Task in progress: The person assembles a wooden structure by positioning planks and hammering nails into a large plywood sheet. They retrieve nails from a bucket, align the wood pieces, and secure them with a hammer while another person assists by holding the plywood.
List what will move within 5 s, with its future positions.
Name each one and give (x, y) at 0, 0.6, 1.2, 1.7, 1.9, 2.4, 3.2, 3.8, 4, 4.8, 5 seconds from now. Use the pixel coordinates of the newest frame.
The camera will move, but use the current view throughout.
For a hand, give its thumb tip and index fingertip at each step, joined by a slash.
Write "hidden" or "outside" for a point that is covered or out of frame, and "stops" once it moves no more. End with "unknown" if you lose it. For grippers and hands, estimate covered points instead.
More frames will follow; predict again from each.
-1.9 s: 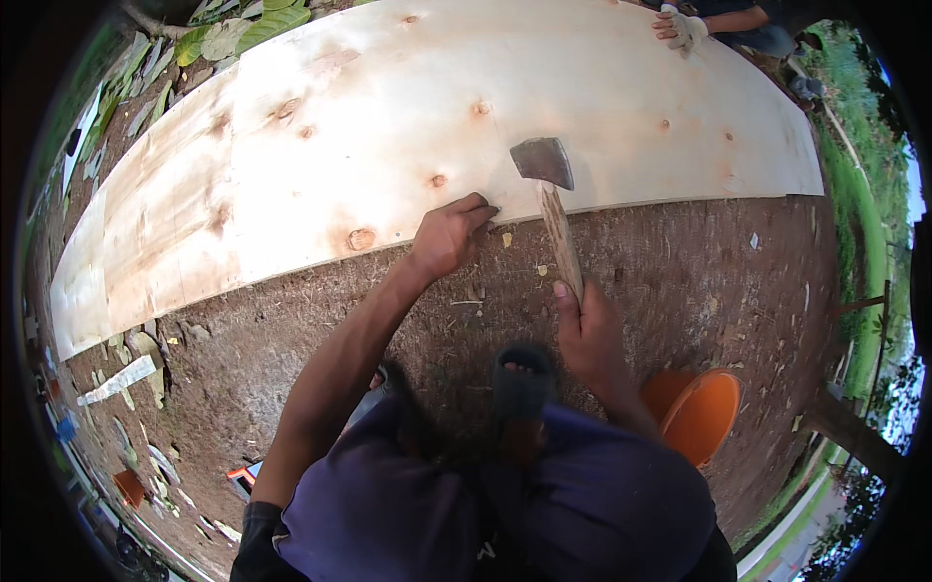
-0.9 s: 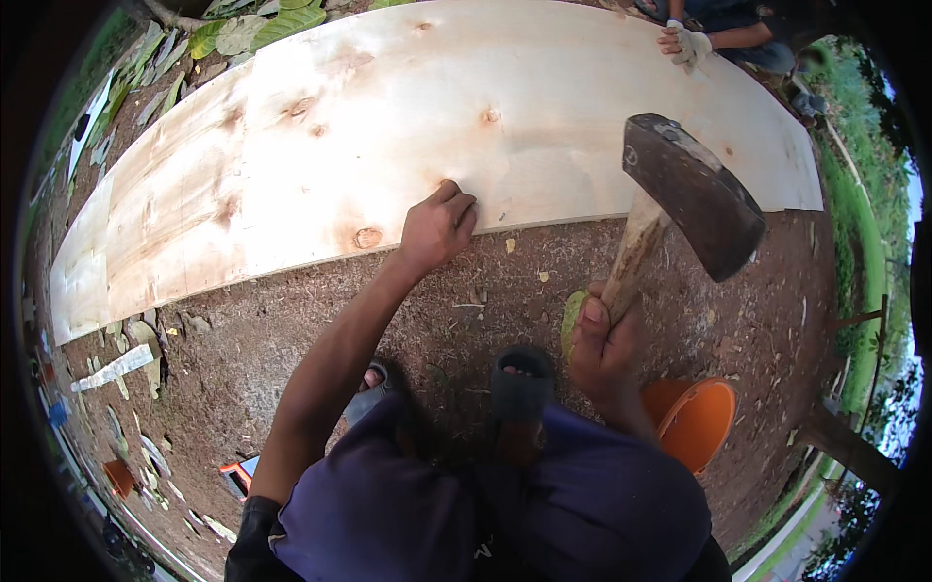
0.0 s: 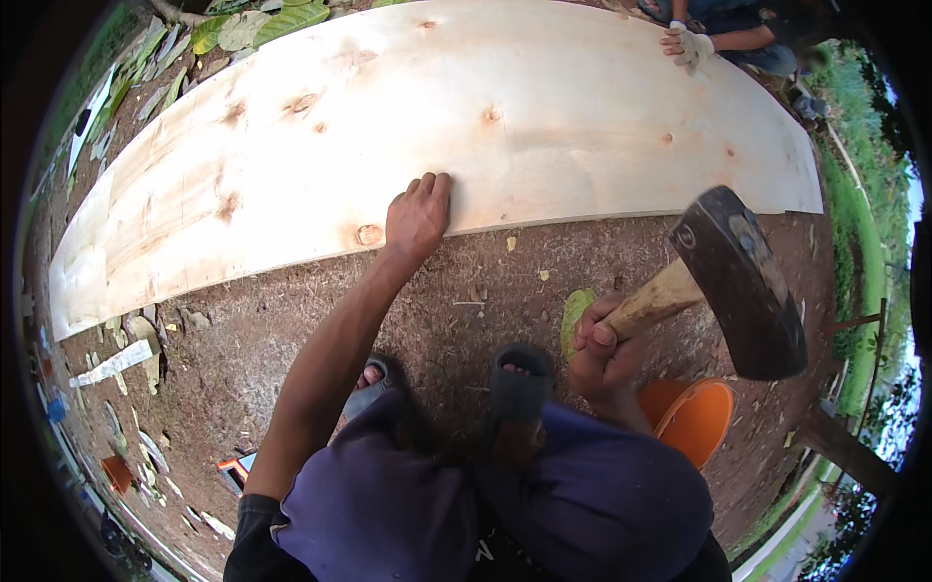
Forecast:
hatchet with wooden handle: (692, 284) (527, 250) (563, 246) (521, 246) (573, 289) (682, 487) (735, 436) (764, 391) (798, 311) (672, 219) (688, 220)
orange plastic bucket: (689, 420) (689, 420) (689, 420) (689, 420) (689, 420) (689, 420) (730, 404) (734, 405) (752, 395) stops
metal nails: hidden hidden hidden hidden hidden hidden hidden hidden hidden (609, 260) (577, 247)
left hand: (443, 193)/(441, 187) (448, 195)/(447, 189) (453, 194)/(450, 189) (450, 194)/(445, 193) (450, 185)/(443, 185) (451, 189)/(448, 187) (420, 180)/(421, 176) (336, 263)/(340, 250) (307, 324)/(304, 301) (604, 251)/(605, 242) (574, 231)/(582, 227)
right hand: (583, 316)/(579, 310) (546, 295)/(557, 298) (545, 291)/(555, 291) (529, 298)/(544, 301) (557, 334)/(567, 342) (650, 489)/(639, 493) (713, 426)/(708, 431) (755, 409)/(761, 402) (786, 333)/(789, 323) (698, 281)/(694, 281) (715, 280)/(714, 282)

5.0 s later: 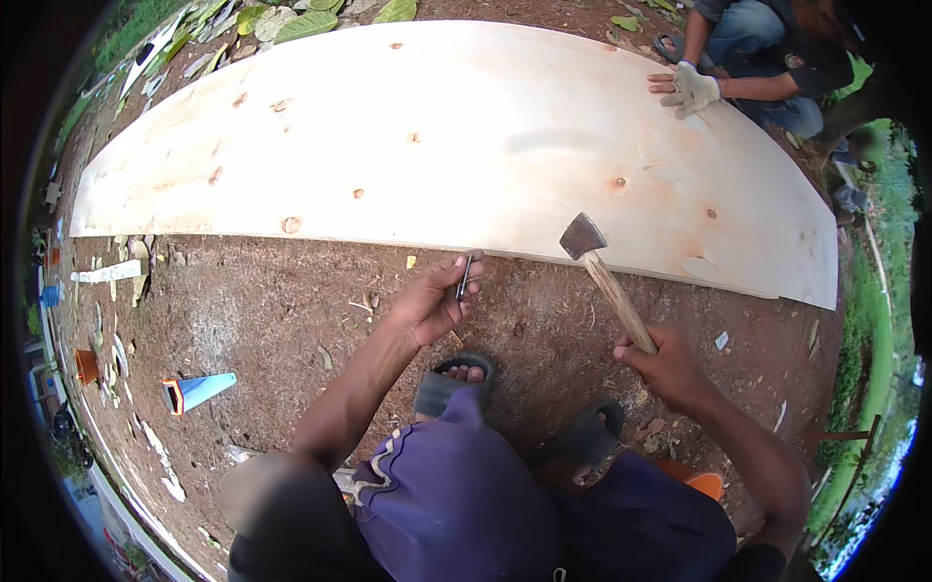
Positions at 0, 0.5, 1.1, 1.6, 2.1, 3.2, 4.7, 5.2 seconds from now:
hatchet with wooden handle: (601, 274) (537, 288) (531, 285) (518, 288) (519, 260) (643, 302) (698, 313) (550, 254)
metal nails: (465, 276) (467, 286) (457, 243) (477, 234) (479, 238) hidden hidden hidden
left hand: (462, 259)/(479, 257) (461, 283)/(473, 276) (470, 242)/(470, 243) (476, 236)/(475, 231) (476, 240)/(475, 236) (458, 200)/(467, 200) (505, 187)/(514, 172) (508, 183)/(511, 167)
right hand: (617, 352)/(621, 354) (535, 352)/(540, 358) (507, 340)/(507, 343) (504, 346)/(505, 351) (520, 317)/(525, 320) (626, 322)/(601, 316) (696, 309)/(686, 308) (543, 305)/(551, 302)

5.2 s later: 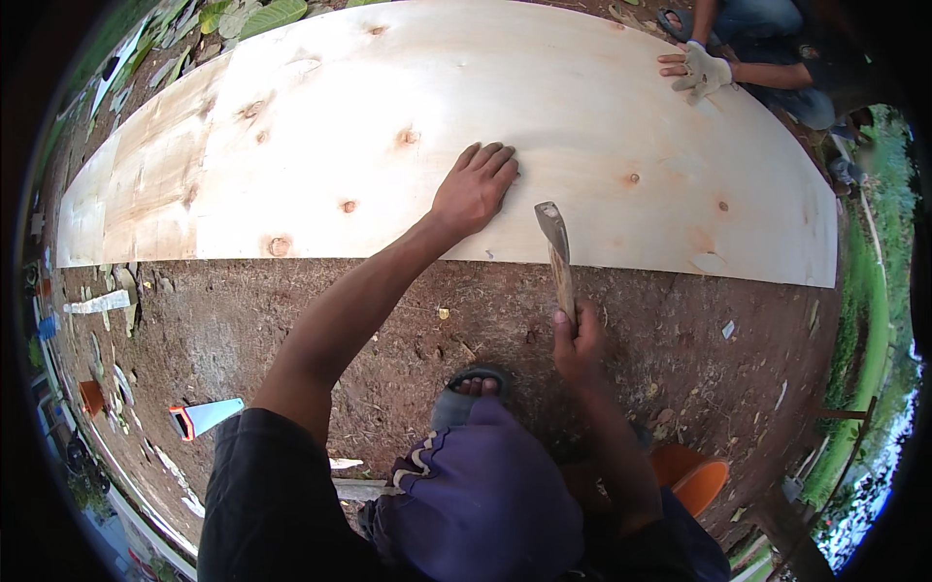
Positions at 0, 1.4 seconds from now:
hatchet with wooden handle: (559, 256) (527, 271)
right hand: (556, 312)/(563, 306) (541, 334)/(543, 331)

